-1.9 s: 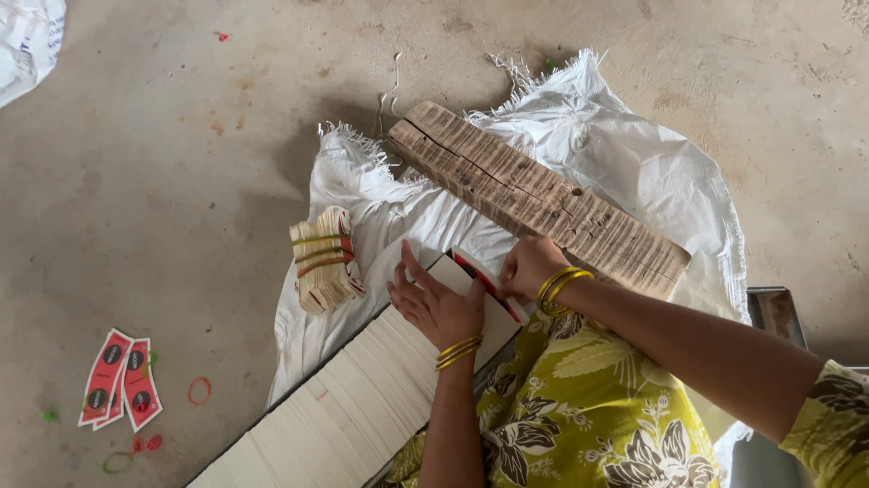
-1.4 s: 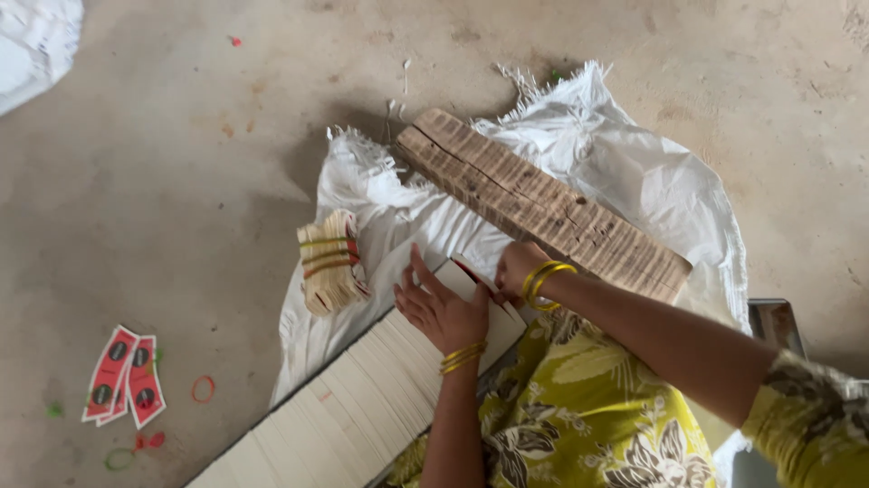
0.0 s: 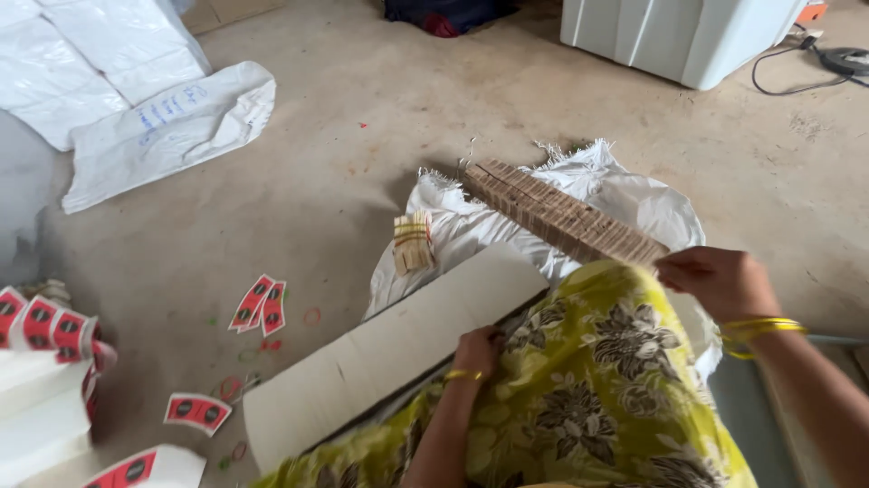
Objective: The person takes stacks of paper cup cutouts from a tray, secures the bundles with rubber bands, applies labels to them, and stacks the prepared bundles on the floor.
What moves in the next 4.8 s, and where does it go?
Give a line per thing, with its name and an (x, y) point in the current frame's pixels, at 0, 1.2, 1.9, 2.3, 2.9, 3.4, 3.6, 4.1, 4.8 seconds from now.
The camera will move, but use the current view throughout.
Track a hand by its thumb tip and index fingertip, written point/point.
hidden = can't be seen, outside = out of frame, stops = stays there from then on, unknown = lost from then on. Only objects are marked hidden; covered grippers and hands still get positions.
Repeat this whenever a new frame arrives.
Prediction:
long tray packed with paper cup cutouts: (394, 350) (409, 341) (399, 344) (398, 347) (402, 332) stops
left hand: (501, 339)/(500, 335) (481, 250)/(478, 253) (488, 242)/(495, 237) (491, 243)/(498, 238) (515, 247)/(486, 225) (514, 248)/(493, 216) (518, 247)/(495, 208) (549, 263)/(520, 217) (532, 253)/(495, 219)
right hand: (662, 267)/(662, 259) (522, 262)/(532, 264) (526, 259)/(524, 261) (522, 270)/(529, 275) (523, 256)/(523, 258) (527, 252)/(522, 253) (529, 252)/(524, 253) (528, 262)/(530, 263) (528, 275)/(529, 274)

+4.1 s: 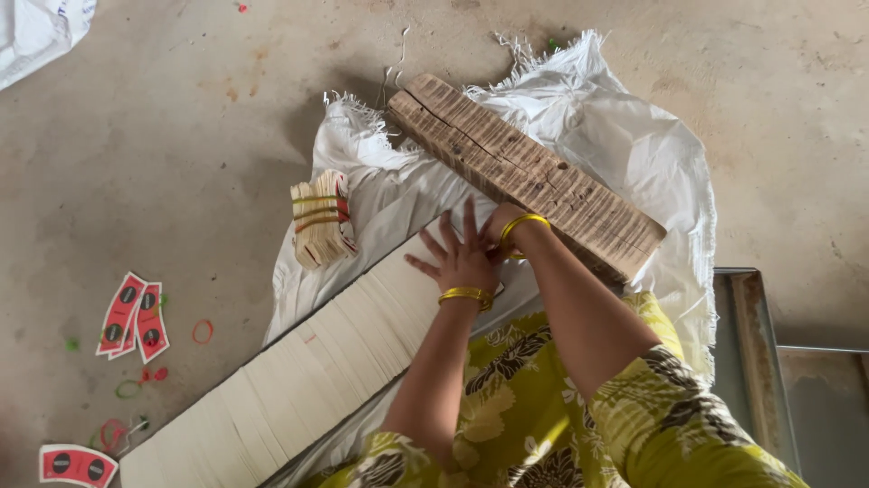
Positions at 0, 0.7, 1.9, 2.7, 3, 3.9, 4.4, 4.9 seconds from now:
long tray packed with paper cup cutouts: (318, 375) (318, 366) (366, 351) (362, 349) (378, 349) (381, 350) (378, 348) (365, 357)
left hand: (505, 257)/(464, 197) (482, 245)/(430, 202) (184, 465)/(178, 470) (171, 468)/(155, 465) (234, 393)/(204, 375) (282, 360)/(288, 350) (273, 358)/(281, 354) (292, 352)/(281, 350)
right hand: (480, 243)/(484, 241) (483, 253)/(484, 248) (475, 244)/(501, 231) (489, 252)/(517, 227) (422, 277)/(422, 246) (314, 335)/(315, 331) (295, 342)/(299, 334) (315, 308)/(321, 298)

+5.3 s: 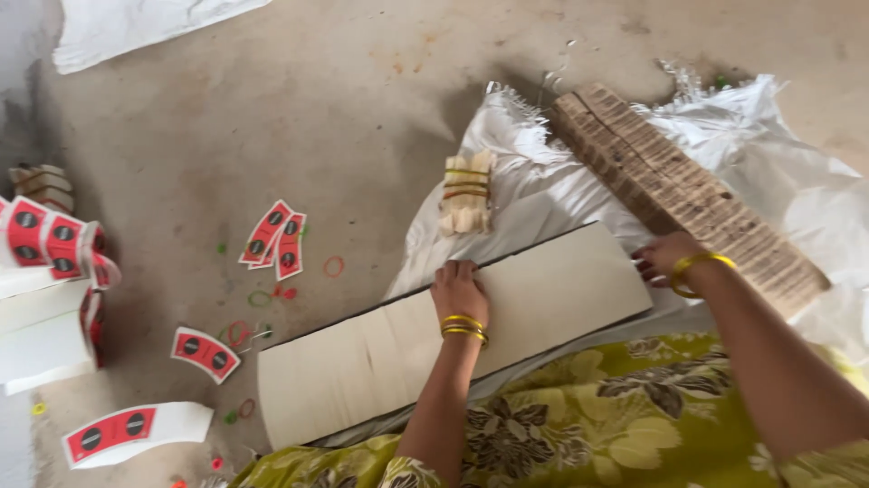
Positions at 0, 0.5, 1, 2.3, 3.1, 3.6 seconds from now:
long tray packed with paper cup cutouts: (452, 333) (447, 333) (439, 336) (430, 335) (429, 336) (430, 349)
left hand: (471, 283)/(472, 270) (470, 272)/(476, 264) (473, 272)/(481, 264) (490, 264)/(500, 259) (491, 264)/(502, 258) (460, 271)/(473, 256)
right hand: (640, 252)/(635, 257) (630, 253)/(625, 258) (625, 252)/(628, 266) (616, 254)/(626, 252) (617, 258)/(624, 259) (611, 259)/(622, 253)

